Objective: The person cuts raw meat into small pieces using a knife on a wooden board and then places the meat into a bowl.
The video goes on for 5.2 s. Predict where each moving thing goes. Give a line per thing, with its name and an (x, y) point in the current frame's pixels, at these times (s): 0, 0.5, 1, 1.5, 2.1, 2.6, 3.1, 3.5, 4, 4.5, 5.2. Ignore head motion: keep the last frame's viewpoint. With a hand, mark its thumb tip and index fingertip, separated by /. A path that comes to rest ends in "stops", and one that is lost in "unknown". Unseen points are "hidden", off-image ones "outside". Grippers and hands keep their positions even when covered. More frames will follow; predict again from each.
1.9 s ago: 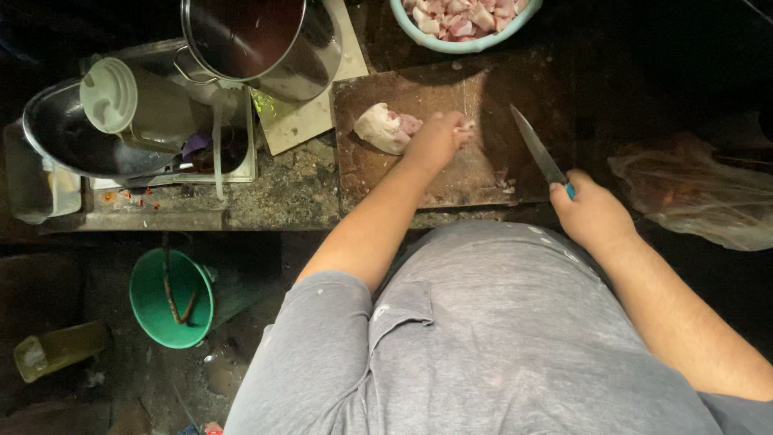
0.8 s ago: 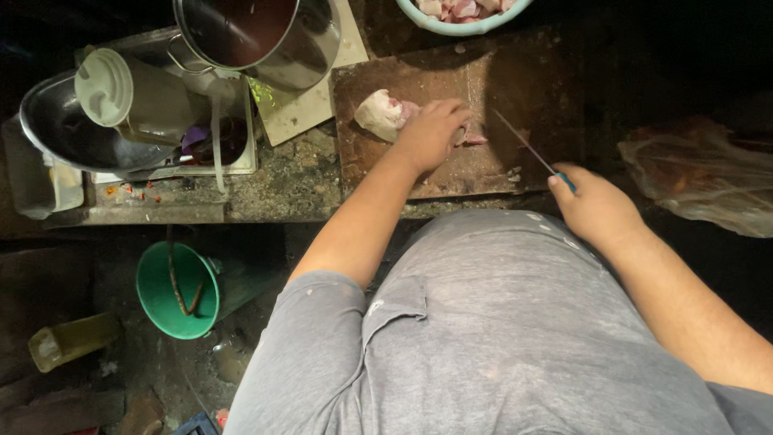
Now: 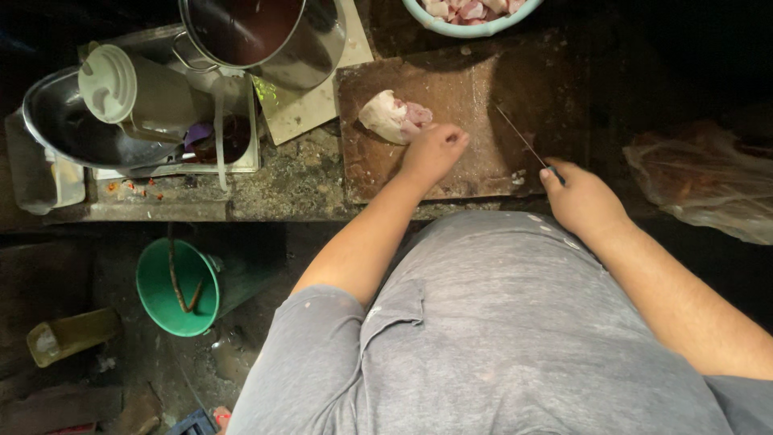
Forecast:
blue-handled knife: (531, 149) (531, 154) (474, 136) (501, 159) (519, 153) (522, 154) (521, 154) (520, 153) (518, 157) (508, 165) (514, 160)
small strip of raw meat: (457, 139) (457, 143) (452, 146) (450, 149) (459, 144) (461, 142) (465, 138) (479, 143) (475, 144) (475, 144) (467, 148)
left hand: (468, 137)/(462, 136) (457, 133)/(451, 123) (455, 145)/(453, 136) (450, 150)/(455, 138) (462, 161)/(455, 151) (451, 142)/(458, 138) (454, 141)/(458, 139) (477, 151)/(479, 142) (469, 147)/(466, 141) (470, 149)/(464, 143) (461, 146)/(459, 141)
right hand: (542, 171)/(550, 160) (544, 175)/(549, 167) (494, 154)/(496, 146) (526, 182)/(529, 175) (538, 178)/(542, 171) (539, 178)/(542, 169) (539, 178)/(544, 168) (539, 177)/(542, 169) (537, 180)/(537, 170) (531, 187)/(530, 177) (537, 181)/(539, 173)

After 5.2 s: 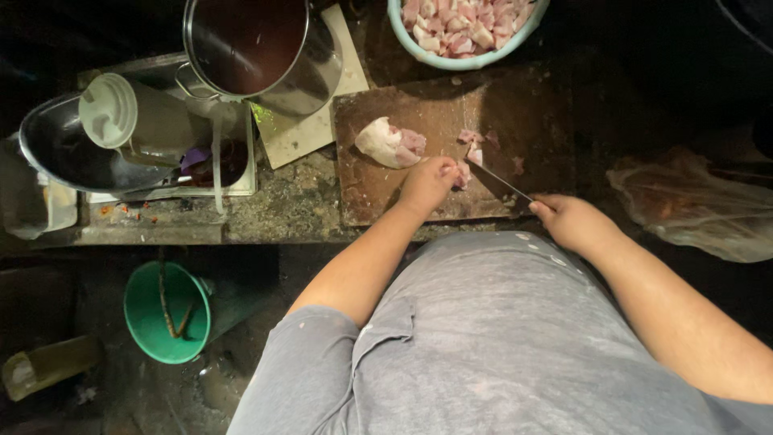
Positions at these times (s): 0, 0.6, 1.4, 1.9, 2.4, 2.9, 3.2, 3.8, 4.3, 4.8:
blue-handled knife: (507, 185) (503, 179) (481, 168) (489, 177) (504, 173) (505, 179) (508, 178) (497, 188) (466, 163) (498, 179)
left hand: (456, 171)/(454, 166) (454, 163)/(448, 153) (449, 164)/(448, 161) (456, 181)/(456, 177) (454, 168)/(445, 150) (454, 165)/(463, 158) (446, 166)/(446, 161) (456, 170)/(455, 166) (458, 172)/(457, 165) (458, 180)/(452, 171)
right hand: (529, 205)/(531, 197) (522, 202)/(518, 192) (502, 188)/(503, 178) (515, 197)/(516, 187) (524, 195)/(525, 187) (523, 201)/(522, 191) (526, 202)/(522, 191) (520, 204)/(516, 194) (488, 181)/(488, 171) (524, 200)/(523, 192)

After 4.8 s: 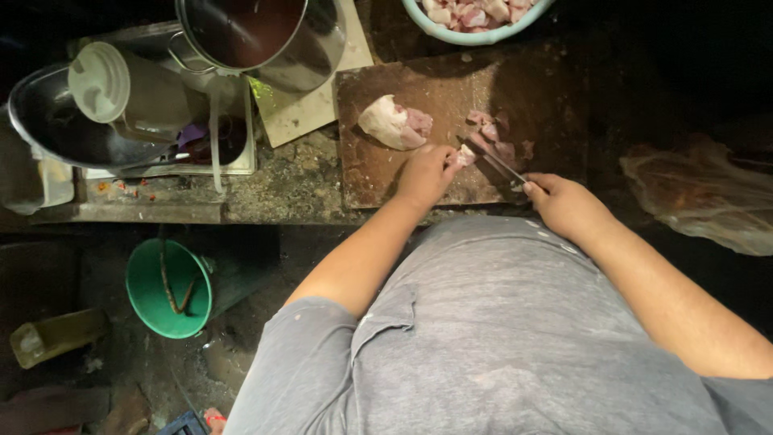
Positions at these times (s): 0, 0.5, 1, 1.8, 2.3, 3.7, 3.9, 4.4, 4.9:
blue-handled knife: (499, 164) (482, 162) (499, 185) (562, 162) (549, 162) (541, 166) (542, 174) (534, 183) (538, 184)
small strip of raw meat: (465, 156) (469, 145) (480, 145) (479, 131) (470, 132) hidden hidden hidden hidden
large meat chunk with pale skin: (394, 123) (394, 123) (394, 123) (394, 123) (394, 123) (394, 123) (394, 123) (412, 130) (429, 126)
left hand: (458, 164)/(451, 155) (453, 156)/(447, 156) (438, 155)/(440, 155) (495, 161)/(495, 138) (464, 144)/(477, 127) unknown
right hand: (525, 186)/(525, 178) (497, 183)/(497, 173) (530, 204)/(528, 195) (580, 197)/(577, 187) (568, 196)/(570, 184) (562, 199)/(563, 187) (562, 199)/(562, 189) (553, 203)/(553, 191) (553, 205)/(550, 192)

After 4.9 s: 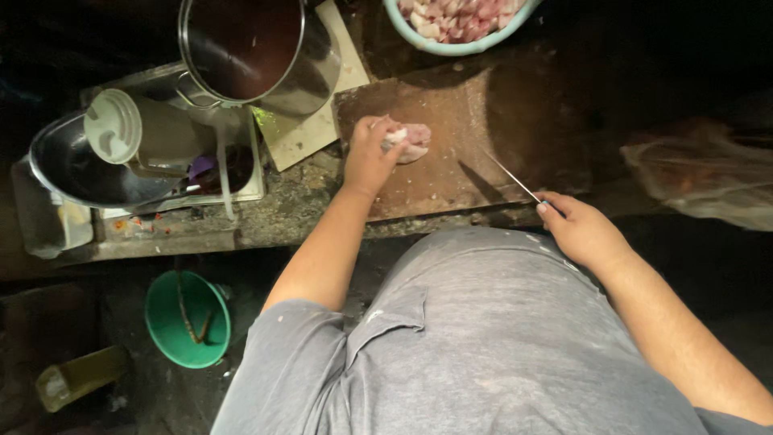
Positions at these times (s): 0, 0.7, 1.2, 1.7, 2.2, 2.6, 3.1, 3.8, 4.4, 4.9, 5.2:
blue-handled knife: (523, 187) (511, 184) (515, 179) (480, 160) (467, 158) (464, 158) (464, 160) (474, 174) (473, 176) (471, 176) (445, 152)
large meat chunk with pale skin: (403, 140) (389, 141) (399, 138) (448, 149) (448, 149) (448, 150) (450, 152) (449, 157) (450, 160) (450, 161) (444, 155)
left hand: (403, 145)/(393, 128) (383, 135)/(366, 123) (385, 125)/(371, 121) (436, 142)/(427, 132) (441, 147)/(430, 137) (443, 149)/(430, 139) (443, 151)/(430, 136) (441, 157)/(431, 139) (439, 162)/(428, 140) (437, 162)/(425, 138) (434, 156)/(424, 139)
right hand: (538, 207)/(537, 194) (525, 200)/(522, 187) (530, 199)/(529, 186) (495, 186)/(506, 185) (486, 189)/(497, 192) (479, 187)/(493, 189) (483, 188)/(495, 186) (492, 196)/(501, 196) (491, 197)/(499, 197) (488, 194)/(495, 195) (474, 175)/(476, 173)

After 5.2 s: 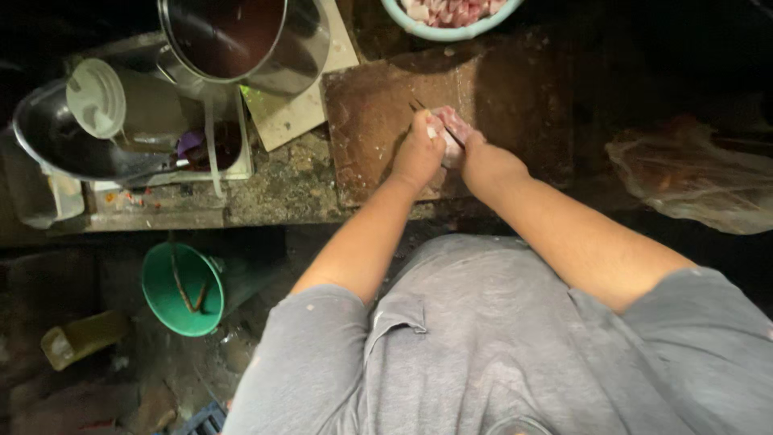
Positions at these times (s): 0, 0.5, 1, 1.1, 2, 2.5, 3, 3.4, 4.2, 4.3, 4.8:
blue-handled knife: (449, 130) (524, 189) (463, 147) (455, 135) (541, 165) (536, 174) (534, 172) (534, 173) (534, 174) (533, 170) (540, 168)
large meat chunk with pale skin: (448, 134) (437, 140) (443, 143) (441, 140) (386, 117) stops
pink slice of raw meat: hidden (470, 130) (470, 130) (470, 130) (477, 137) (454, 141) (450, 124) (471, 150) (455, 142) (453, 136) (461, 145)
left hand: (437, 133)/(427, 114) (415, 136)/(409, 131) (440, 135)/(421, 120) (440, 135)/(422, 117) (462, 143)/(484, 114) (467, 126)/(460, 110) (457, 131)/(446, 97) (454, 154)/(472, 130) (457, 159)/(453, 134) (455, 155)/(452, 127) (464, 164)/(464, 137)
right hand: (479, 156)/(480, 154) (544, 213)/(556, 210) (480, 169)/(488, 162) (469, 157)/(473, 138) (551, 200)/(564, 198) (543, 199)/(554, 182) (540, 198)/(551, 181) (542, 199)/(552, 181) (544, 199)/(555, 179) (544, 199)/(554, 179) (552, 196)/(559, 179)

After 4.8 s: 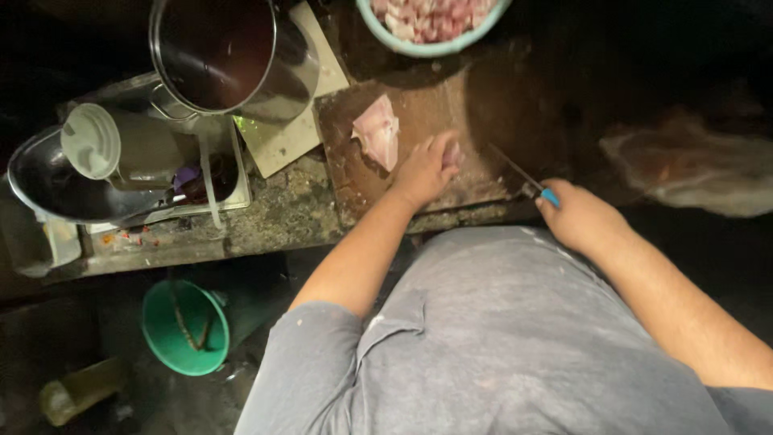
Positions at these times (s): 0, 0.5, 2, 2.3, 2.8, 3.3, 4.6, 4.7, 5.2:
blue-handled knife: (528, 178) (528, 175) (486, 148) (487, 149) (492, 152) (476, 146) (513, 182) (524, 181) (546, 197)
pink slice of raw meat: (452, 156) (452, 156) (467, 141) (467, 143) (469, 140) (468, 145) (461, 170) (446, 169) (426, 106)
left hand: (455, 173)/(455, 147) (453, 150)/(445, 133) (461, 143)/(455, 129) (462, 142)/(457, 130) (462, 144)/(456, 130) (458, 145)/(457, 134) (440, 176)/(451, 159) (431, 179)/(436, 162) (427, 123)/(430, 102)
right hand: (539, 204)/(546, 188) (538, 198)/(547, 184) (505, 179)/(517, 182) (502, 178)/(514, 180) (505, 182)/(516, 181) (489, 172)/(497, 177) (537, 210)/(549, 212) (541, 208)/(552, 211) (558, 224)/(572, 220)

